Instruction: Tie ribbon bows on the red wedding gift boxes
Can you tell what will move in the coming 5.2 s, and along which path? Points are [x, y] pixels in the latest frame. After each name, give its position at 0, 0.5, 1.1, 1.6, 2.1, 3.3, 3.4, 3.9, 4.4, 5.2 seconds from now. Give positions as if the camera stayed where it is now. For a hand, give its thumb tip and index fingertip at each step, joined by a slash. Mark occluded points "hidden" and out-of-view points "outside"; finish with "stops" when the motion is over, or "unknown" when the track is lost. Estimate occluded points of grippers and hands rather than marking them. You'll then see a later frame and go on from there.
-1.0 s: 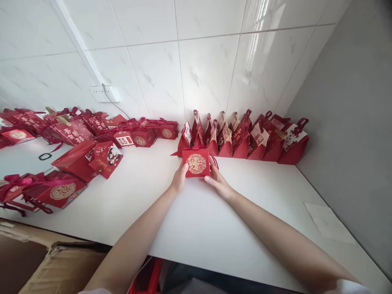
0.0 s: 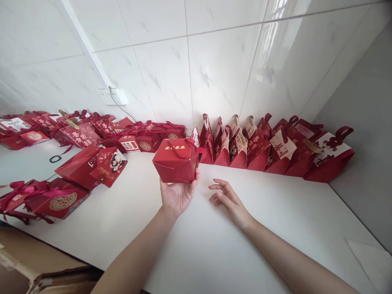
red gift box with ribbon bow and gold emblem: [176, 160] [177, 162] [210, 186] [204, 182] [206, 183] [213, 170] [215, 174] [202, 185] [200, 186] [200, 190]
left hand: [169, 169]/[195, 165] [166, 169]/[186, 163] [200, 194]/[199, 167] [194, 193]/[196, 167] [196, 199]/[202, 176] [193, 174]/[218, 186] [193, 174]/[212, 179] [184, 170]/[191, 163] [188, 184]/[190, 165] [167, 164]/[166, 169]
right hand: [218, 190]/[214, 181] [216, 191]/[212, 182] [225, 194]/[224, 170] [235, 181]/[232, 173] [212, 197]/[220, 169] [232, 182]/[218, 171] [232, 186]/[222, 170] [217, 195]/[224, 168] [236, 174]/[232, 173] [231, 174]/[236, 182]

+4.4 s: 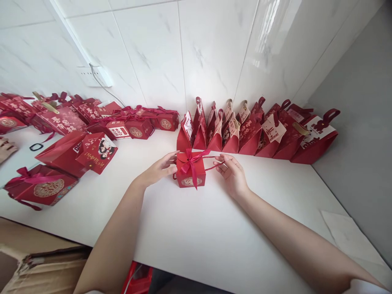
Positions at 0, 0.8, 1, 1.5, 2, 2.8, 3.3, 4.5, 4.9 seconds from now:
red gift box with ribbon bow and gold emblem: [190, 170] [190, 174] [186, 167] [184, 169] [190, 171] [203, 172] [198, 167] [199, 167] [203, 166]
left hand: [179, 168]/[181, 150] [157, 149]/[156, 155] [150, 146]/[148, 150] [154, 149]/[154, 152] [187, 185]/[183, 148] [190, 169]/[192, 153] [184, 160]/[192, 159] [188, 160]/[188, 151] [191, 161]/[192, 151]
right hand: [226, 157]/[222, 157] [221, 157]/[225, 165] [221, 157]/[226, 164] [218, 159]/[215, 161] [203, 188]/[205, 159] [216, 166]/[208, 158] [210, 171]/[205, 157] [210, 170]/[208, 155] [213, 168]/[209, 154]

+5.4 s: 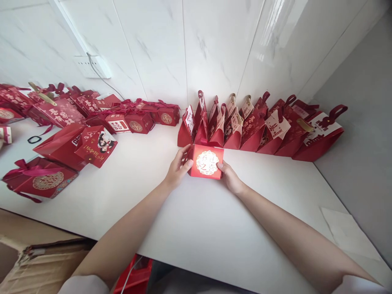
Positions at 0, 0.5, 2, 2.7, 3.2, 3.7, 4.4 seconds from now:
red gift box with ribbon bow and gold emblem: [206, 161] [209, 161] [198, 168] [197, 156] [202, 152] [191, 165] [196, 167]
left hand: [192, 160]/[191, 146] [193, 158]/[193, 145] [185, 157]/[192, 153] [185, 157]/[193, 162] [189, 162]/[192, 152] [191, 181]/[194, 161] [172, 150]/[178, 149]
right hand: [216, 162]/[208, 154] [222, 157]/[210, 152] [204, 181]/[210, 153] [211, 170]/[208, 149] [210, 170]/[219, 146] [217, 172]/[208, 165] [217, 168]/[215, 153]

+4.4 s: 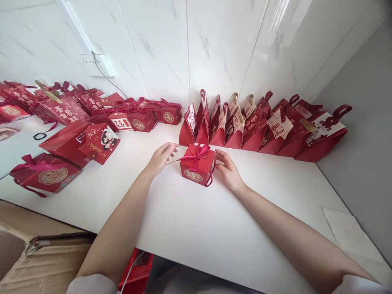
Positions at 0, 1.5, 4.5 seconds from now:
red gift box with ribbon bow and gold emblem: [197, 165] [186, 174] hidden
left hand: [173, 148]/[179, 147] [192, 190]/[199, 159] outside
right hand: [218, 166]/[216, 152] [216, 161]/[213, 158] [206, 169]/[205, 171]

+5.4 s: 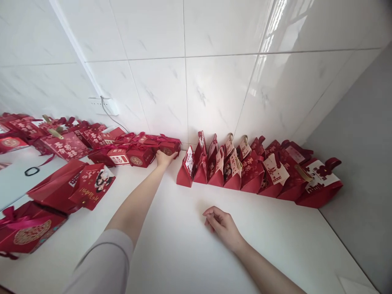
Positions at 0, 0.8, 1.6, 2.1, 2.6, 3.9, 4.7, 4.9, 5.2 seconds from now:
red gift box with ribbon bow and cord handles: [168, 146] [137, 137] [193, 255] stops
small triangular red box with white tag: [186, 168] [186, 168] [187, 168] [180, 155] [190, 148] stops
triangular red box with cartoon couple: [93, 185] [93, 185] [93, 185] [93, 185] [93, 185] [108, 178] [175, 150] [179, 146] [178, 147]
left hand: [177, 153]/[162, 151] [141, 152]/[129, 140] [192, 182]/[173, 162] [184, 165]/[174, 161] [189, 158]/[180, 153] [102, 185]/[94, 186] [180, 162]/[165, 156] [183, 163]/[170, 154] [159, 169]/[147, 156]
right hand: [208, 214]/[204, 218] [209, 212]/[206, 216] [214, 211]/[211, 213] [211, 210]/[208, 214] [240, 193]/[239, 186] unknown

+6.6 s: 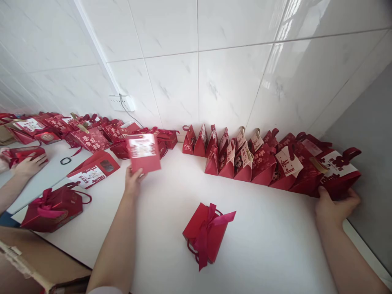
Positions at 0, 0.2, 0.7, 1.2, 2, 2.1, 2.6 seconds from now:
triangular red box with white printed flap: [143, 153] [167, 156] [171, 145] [176, 139] [177, 135] stops
left hand: [141, 168]/[138, 163] [170, 169]/[160, 165] [176, 156]/[164, 155] [179, 157]/[169, 148] [189, 162]/[181, 155] [189, 164]/[181, 157] [188, 175]/[183, 166]

